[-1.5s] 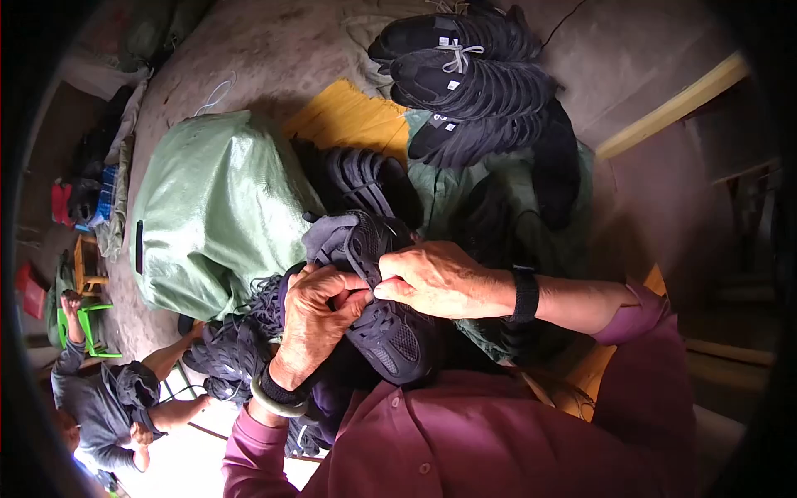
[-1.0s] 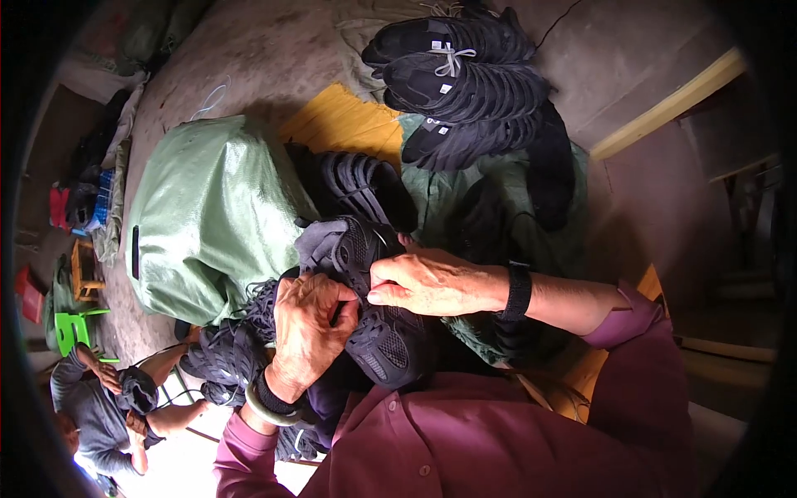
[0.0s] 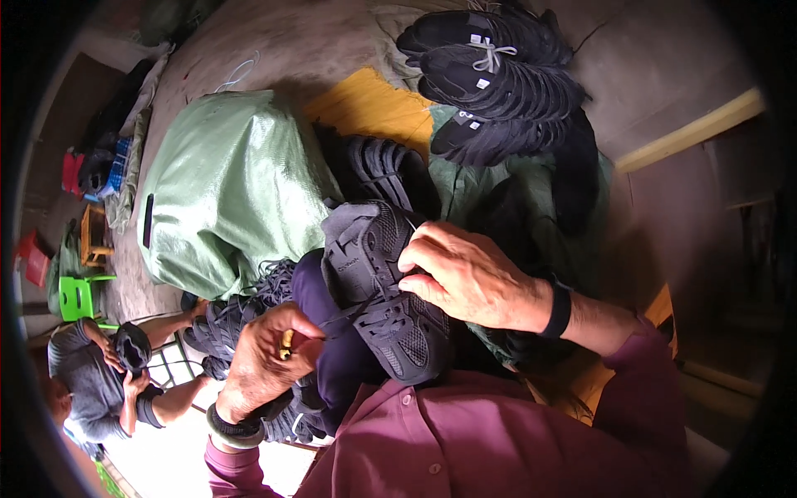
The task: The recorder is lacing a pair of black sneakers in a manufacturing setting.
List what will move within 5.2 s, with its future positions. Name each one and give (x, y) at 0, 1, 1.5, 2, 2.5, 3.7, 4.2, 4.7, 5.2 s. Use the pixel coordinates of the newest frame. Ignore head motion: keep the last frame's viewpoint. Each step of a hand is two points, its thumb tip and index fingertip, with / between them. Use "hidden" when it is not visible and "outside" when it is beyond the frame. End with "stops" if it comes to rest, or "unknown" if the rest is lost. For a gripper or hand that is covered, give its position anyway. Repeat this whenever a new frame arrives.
dark flat shoelace: (377, 311) (373, 322) (379, 303) (381, 302) (381, 305) (387, 290) stops
left hand: (314, 349)/(315, 344) (356, 334)/(355, 327) (360, 308)/(354, 296) (362, 300)/(351, 288) (367, 301)/(356, 284) (212, 324)/(210, 323) (313, 306)/(304, 287) (343, 301)/(339, 295) (345, 302)/(346, 305)
right hand: (406, 290)/(410, 278) (394, 340)/(390, 333) (402, 296)/(403, 286) (406, 282)/(397, 284) (389, 288)/(390, 284) (382, 261)/(379, 260) (419, 302)/(423, 288) (442, 286)/(433, 275) (440, 197)/(421, 201)

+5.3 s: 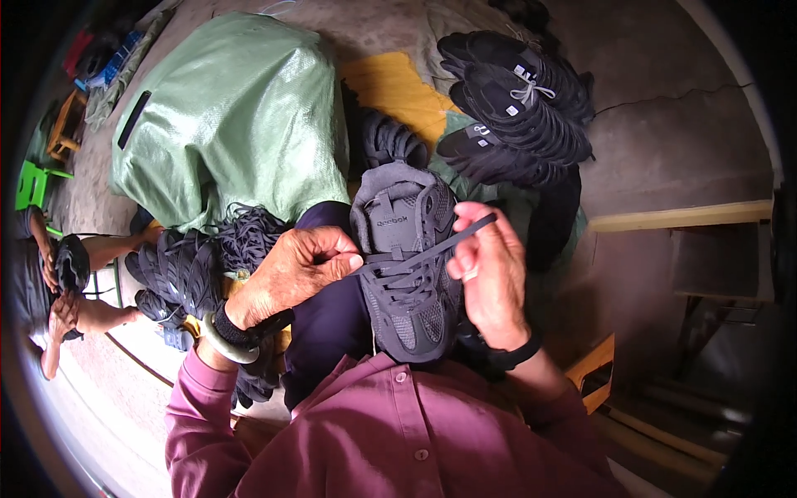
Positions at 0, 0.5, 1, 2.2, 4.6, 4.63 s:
dark flat shoelace: (403, 264) (388, 268) (390, 268) (313, 316) (375, 269) (375, 269)
left hand: (360, 264)/(352, 269) (219, 257)/(216, 260) (273, 244)/(268, 239) (300, 327)/(291, 333) (364, 276)/(363, 274) (365, 277)/(363, 275)
right hand: (482, 213)/(459, 208) (425, 268)/(421, 254) (434, 261)/(428, 249) (318, 301)/(271, 276) (394, 270)/(395, 264) (394, 269)/(395, 264)

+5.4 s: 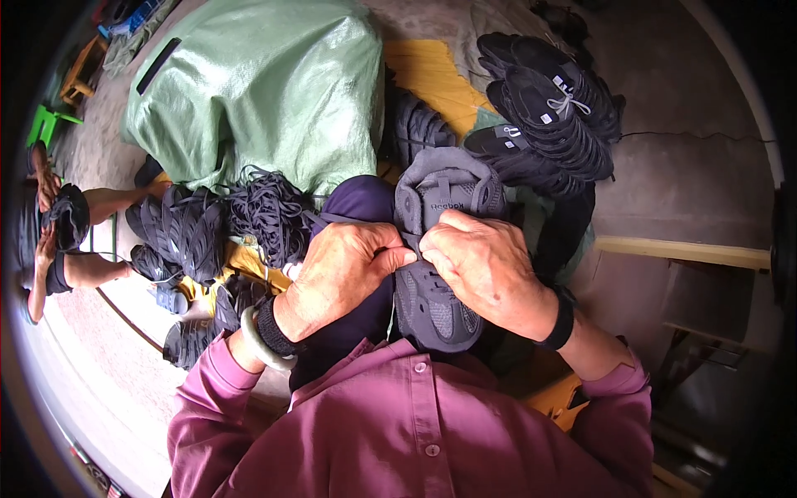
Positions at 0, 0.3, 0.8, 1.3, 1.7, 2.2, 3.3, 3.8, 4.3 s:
black mesh sneaker: (443, 249) (441, 248) (448, 248) (472, 273) (472, 273) (458, 258) (453, 260) stops
dark flat shoelace: (420, 258) (440, 245) (442, 247) (480, 284) (516, 286) (405, 244) (440, 266) stops
left hand: (406, 261)/(394, 254) (394, 260)/(386, 252) (397, 254)/(387, 250) (628, 234)/(602, 244) unknown
right hand: (435, 254)/(445, 254) (582, 174)/(581, 172) (742, 199)/(741, 200) unknown

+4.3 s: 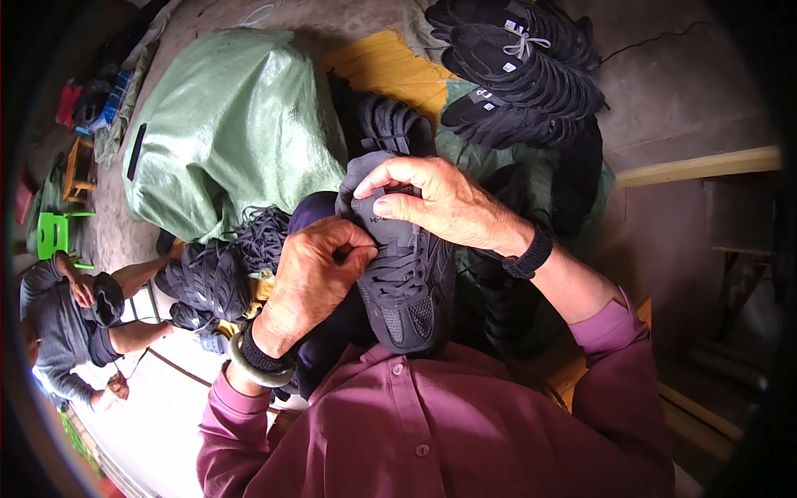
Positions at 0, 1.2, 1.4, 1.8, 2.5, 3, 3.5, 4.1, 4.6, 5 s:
dark flat shoelace: (396, 266) (397, 265) (398, 263) (396, 251) (391, 250) (406, 243) (398, 247) (403, 256) stops
left hand: (367, 256)/(367, 247) (379, 251)/(372, 247) (378, 251)/(372, 247) (371, 252)/(368, 245) (356, 262)/(356, 246) (336, 263)/(334, 240) (312, 260)/(319, 246) (372, 232)/(379, 212) (390, 235)/(390, 216) (402, 240)/(400, 224)
right hand: (378, 207)/(364, 198) (409, 240)/(408, 233) (412, 239)/(411, 236) (470, 187)/(443, 186) (585, 134)/(569, 129) (689, 148)/(687, 136) (554, 151)/(552, 135) (443, 233)/(445, 228) (440, 234)/(449, 232) (429, 234)/(443, 231)

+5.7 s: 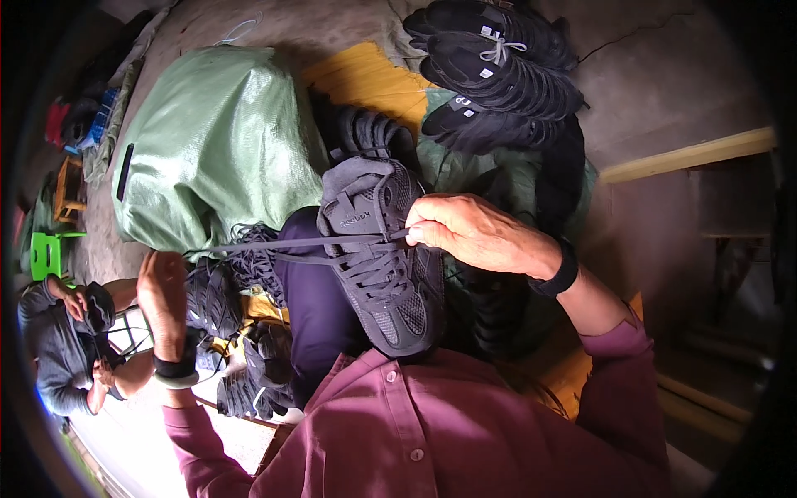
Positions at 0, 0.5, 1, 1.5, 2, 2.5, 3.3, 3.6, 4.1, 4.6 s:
black mesh sneaker: (384, 256) (383, 255) (382, 255) (380, 255) (380, 255) (357, 266) (361, 263) (361, 263) (361, 262) (373, 258)
dark flat shoelace: (372, 259) (374, 257) (374, 257) (375, 258) (375, 259) (331, 267) (348, 263) (361, 254) (348, 263) (354, 261)
left hand: (180, 260)/(178, 259) (264, 262)/(265, 242) (322, 259)/(317, 238) (230, 254)/(230, 247) (320, 263)/(313, 247) (299, 291)/(304, 295) (294, 303)/(289, 299) (282, 301)/(278, 299) (310, 269)/(312, 234) (333, 265)/(333, 263)
right hand: (413, 235)/(419, 234) (423, 242)/(415, 231) (428, 240)/(409, 197) (406, 253)/(397, 212) (406, 249)/(393, 234) (329, 247)/(309, 236) (339, 228)/(344, 224) (417, 175)/(420, 172) (354, 244)/(352, 234) (361, 255)/(369, 247)

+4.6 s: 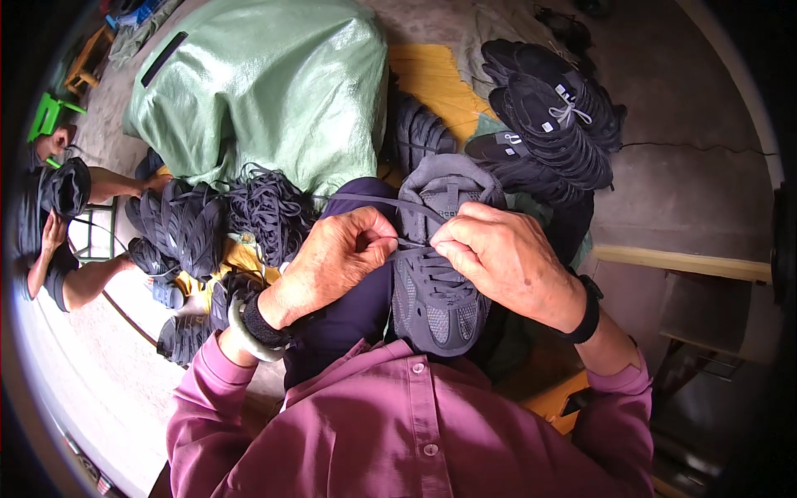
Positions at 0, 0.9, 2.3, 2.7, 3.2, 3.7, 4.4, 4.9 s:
dark flat shoelace: (423, 251) (420, 253) (437, 246) (444, 247) (440, 249) (452, 255) stops
left hand: (392, 247)/(389, 245) (401, 248)/(394, 248) (393, 238)/(384, 232) (390, 224)/(396, 192) (322, 248)/(322, 243) (430, 221)/(437, 211) (457, 233)/(467, 222) (431, 211)/(439, 205)
right hand: (445, 250)/(451, 244) (436, 243)/(442, 243) (707, 208)/(708, 202) (635, 183)/(634, 166) (495, 229)/(491, 226) (496, 236)/(504, 238) (487, 233)/(499, 225) (484, 226)/(477, 198)

